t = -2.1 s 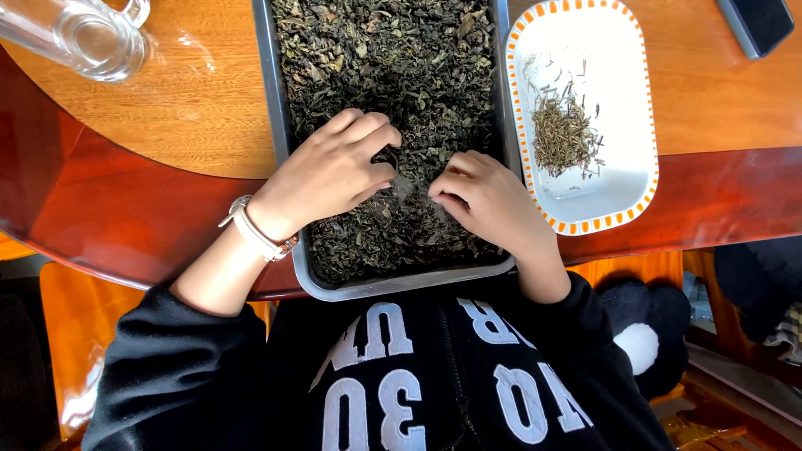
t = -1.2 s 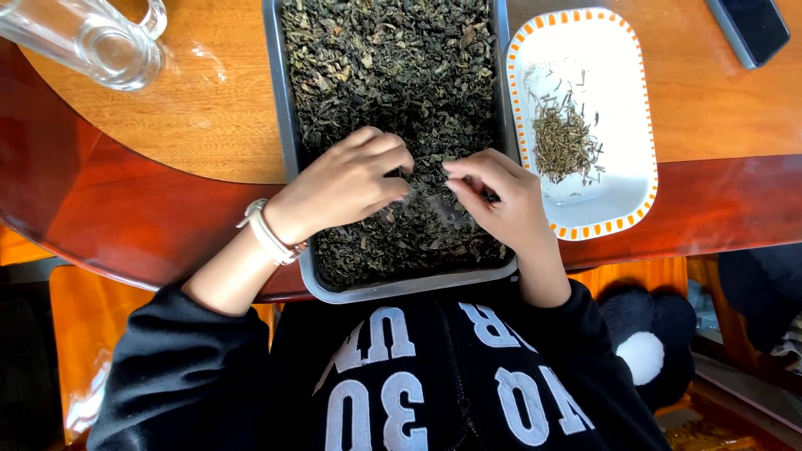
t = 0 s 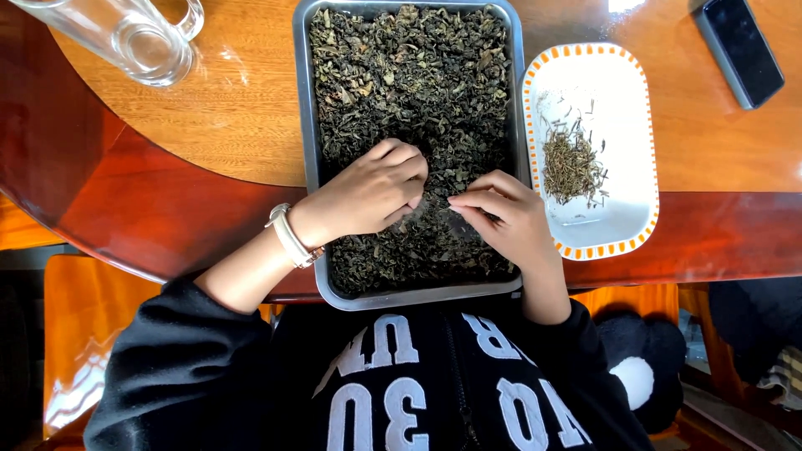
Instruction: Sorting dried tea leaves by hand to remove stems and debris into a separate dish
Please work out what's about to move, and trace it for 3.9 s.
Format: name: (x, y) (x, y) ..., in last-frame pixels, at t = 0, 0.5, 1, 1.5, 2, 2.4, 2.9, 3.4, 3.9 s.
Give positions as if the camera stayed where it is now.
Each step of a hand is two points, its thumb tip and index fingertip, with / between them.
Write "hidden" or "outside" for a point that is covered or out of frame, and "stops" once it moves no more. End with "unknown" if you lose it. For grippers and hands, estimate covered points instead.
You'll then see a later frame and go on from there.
small dried tea stem: hidden (430, 216) (431, 227) (443, 221) (577, 157) hidden hidden hidden hidden
left hand: (407, 209)/(404, 203) (426, 218)/(427, 213) (429, 232)/(430, 206) (358, 183)/(361, 138) (398, 190)/(402, 176) (380, 165)/(380, 167) (373, 160)/(373, 164) (382, 226)/(394, 201) (388, 186)/(399, 182)
right hand: (456, 196)/(452, 202) (457, 209)/(453, 215) (437, 222)/(434, 224) (443, 222)/(459, 213) (581, 162)/(583, 150) (440, 219)/(436, 193) (411, 205)/(400, 188) (434, 163)/(432, 162) (431, 159)/(423, 166)

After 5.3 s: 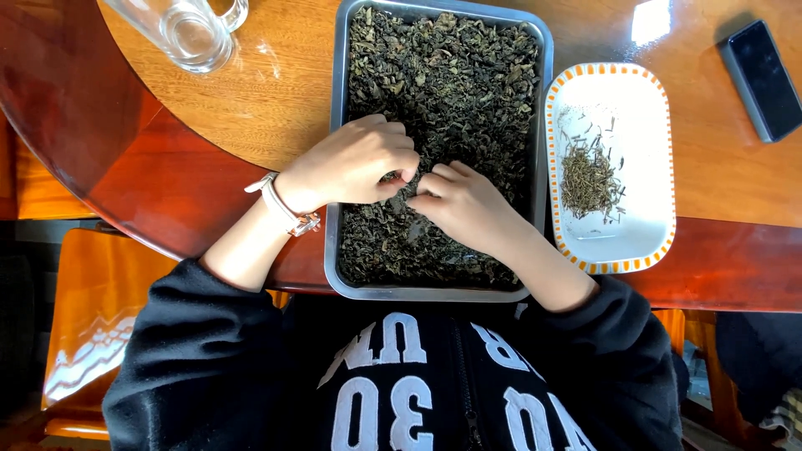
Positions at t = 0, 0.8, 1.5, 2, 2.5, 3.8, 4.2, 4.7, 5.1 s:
small dried tea stem: (406, 183) (410, 189) (451, 175) (604, 183) hidden hidden hidden hidden hidden
small dried tea stem: hidden hidden hidden hidden hidden hidden hidden (437, 230) (432, 208)
left hand: (401, 180)/(401, 181) (413, 194)/(410, 190) (392, 182)/(392, 164) (389, 187)/(395, 173) (375, 203)/(391, 169) (426, 216)/(429, 210) (425, 225)/(429, 220) (434, 233)/(437, 232) (424, 206)/(430, 208)
right hand: (423, 200)/(423, 208) (424, 182)/(419, 192) (467, 171)/(455, 181) (614, 187)/(611, 181) (485, 226)/(480, 203) (470, 208)/(464, 209) (461, 217)/(460, 221) (462, 217)/(459, 220) (445, 273)/(441, 255)

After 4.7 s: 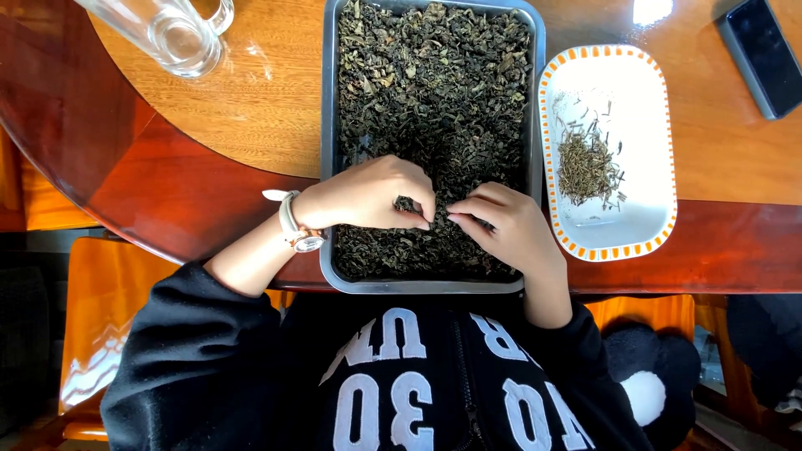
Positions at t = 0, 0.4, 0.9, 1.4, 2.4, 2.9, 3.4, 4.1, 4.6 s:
small dried tea stem: (431, 224) (425, 202) (422, 198) (418, 193) (406, 172) (395, 207) (396, 219) (413, 196) (424, 196)
left hand: (428, 228)/(431, 226) (417, 200)/(423, 203) (415, 194)/(418, 196) (413, 190)/(413, 194) (401, 171)/(398, 170) (391, 207)/(390, 204) (391, 228)/(391, 217) (409, 198)/(401, 193) (424, 193)/(418, 182)
right hand: (457, 210)/(453, 213) (441, 267)/(436, 249) (454, 222)/(448, 221) (454, 248)/(451, 248) (441, 206)/(439, 214) (411, 216)/(412, 217) (428, 210)/(426, 204) (425, 197)/(428, 202) (427, 192)/(430, 195)

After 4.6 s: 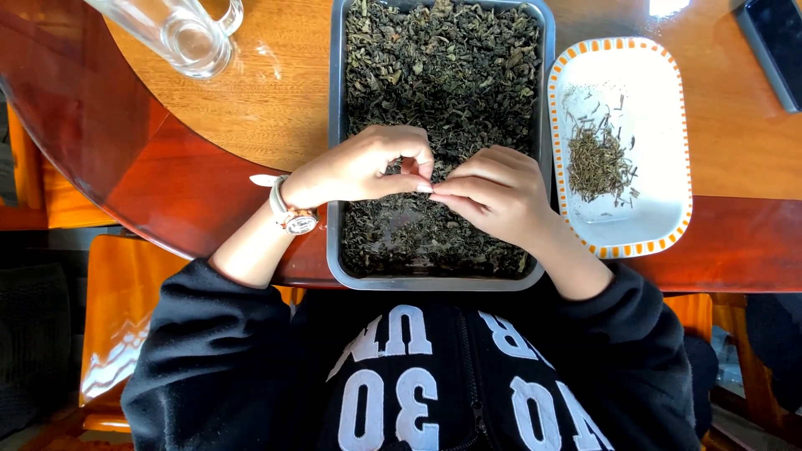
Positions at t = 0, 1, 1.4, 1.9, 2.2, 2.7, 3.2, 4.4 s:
small dried tea stem: (431, 192) (632, 169) hidden hidden hidden hidden hidden hidden
left hand: (431, 188)/(424, 177) (413, 212)/(402, 213) (411, 216)/(404, 217) (409, 217)/(410, 211) (407, 214)/(408, 209) (407, 217)/(408, 213) (411, 219)/(413, 214) (416, 221)/(419, 213)
right hand: (433, 187)/(436, 190) (636, 169)/(640, 173) (581, 175)/(584, 180) (426, 209)/(423, 213) (423, 210)/(432, 206) (442, 214)/(446, 216) (437, 203)/(429, 202) (439, 199)/(431, 193)

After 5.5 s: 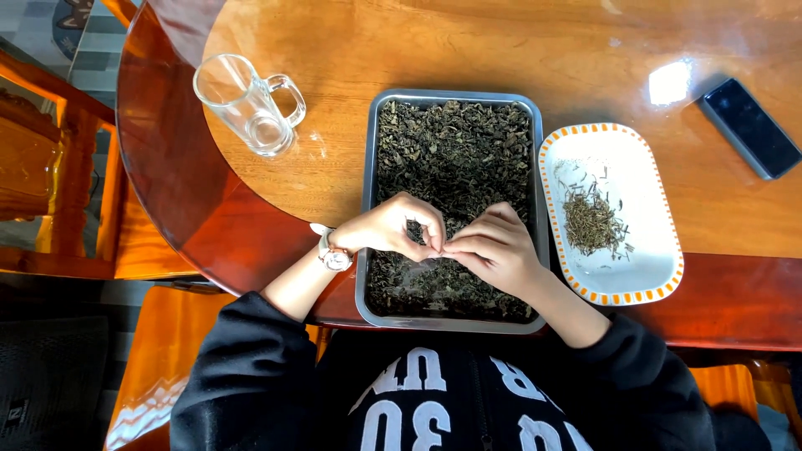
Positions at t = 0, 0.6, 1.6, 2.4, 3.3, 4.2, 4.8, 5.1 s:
dried tea leaf with stem: (442, 252) (439, 252) (436, 254) (441, 252) (444, 238) (447, 235) (440, 221) (440, 222)
left hand: (438, 259)/(438, 252) (430, 263)/(436, 259) (431, 270)/(427, 266) (438, 255)/(435, 238) (442, 239)/(441, 230) (443, 238)/(451, 223) (414, 239)/(417, 232) (387, 256)/(402, 227)
right hand: (446, 244)/(447, 251) (445, 245)/(444, 252) (444, 248)/(442, 255) (447, 247)/(442, 252) (454, 236)/(445, 239) (454, 229)/(448, 235) (461, 222)/(447, 225) (466, 221)/(446, 226)

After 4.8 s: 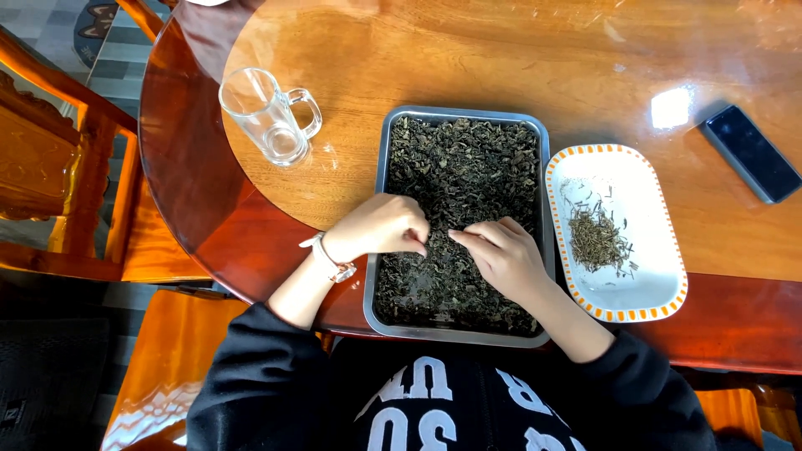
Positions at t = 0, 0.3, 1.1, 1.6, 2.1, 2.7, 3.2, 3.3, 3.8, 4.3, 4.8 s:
dried tea leaf with stem: (449, 233) (448, 234) (646, 230) hidden hidden hidden hidden hidden hidden hidden hidden
left hand: (422, 250)/(426, 243) (395, 266)/(411, 238) (442, 263)/(442, 263) (447, 233)/(443, 236) (423, 184)/(411, 200) (420, 191)/(419, 200) (418, 193)/(417, 204) (423, 189)/(417, 202) (449, 232)/(433, 232) (452, 245)/(428, 243) (466, 239)/(467, 186)
right hand: (469, 234)/(455, 237) (474, 234)/(454, 238) (652, 231)/(652, 234) (609, 264)/(617, 223) (425, 316)/(400, 266) (445, 294)/(434, 289) (424, 292)/(424, 292) (416, 306)/(409, 306) (460, 309)/(452, 308) (476, 295)/(487, 285) (493, 279)/(488, 265)

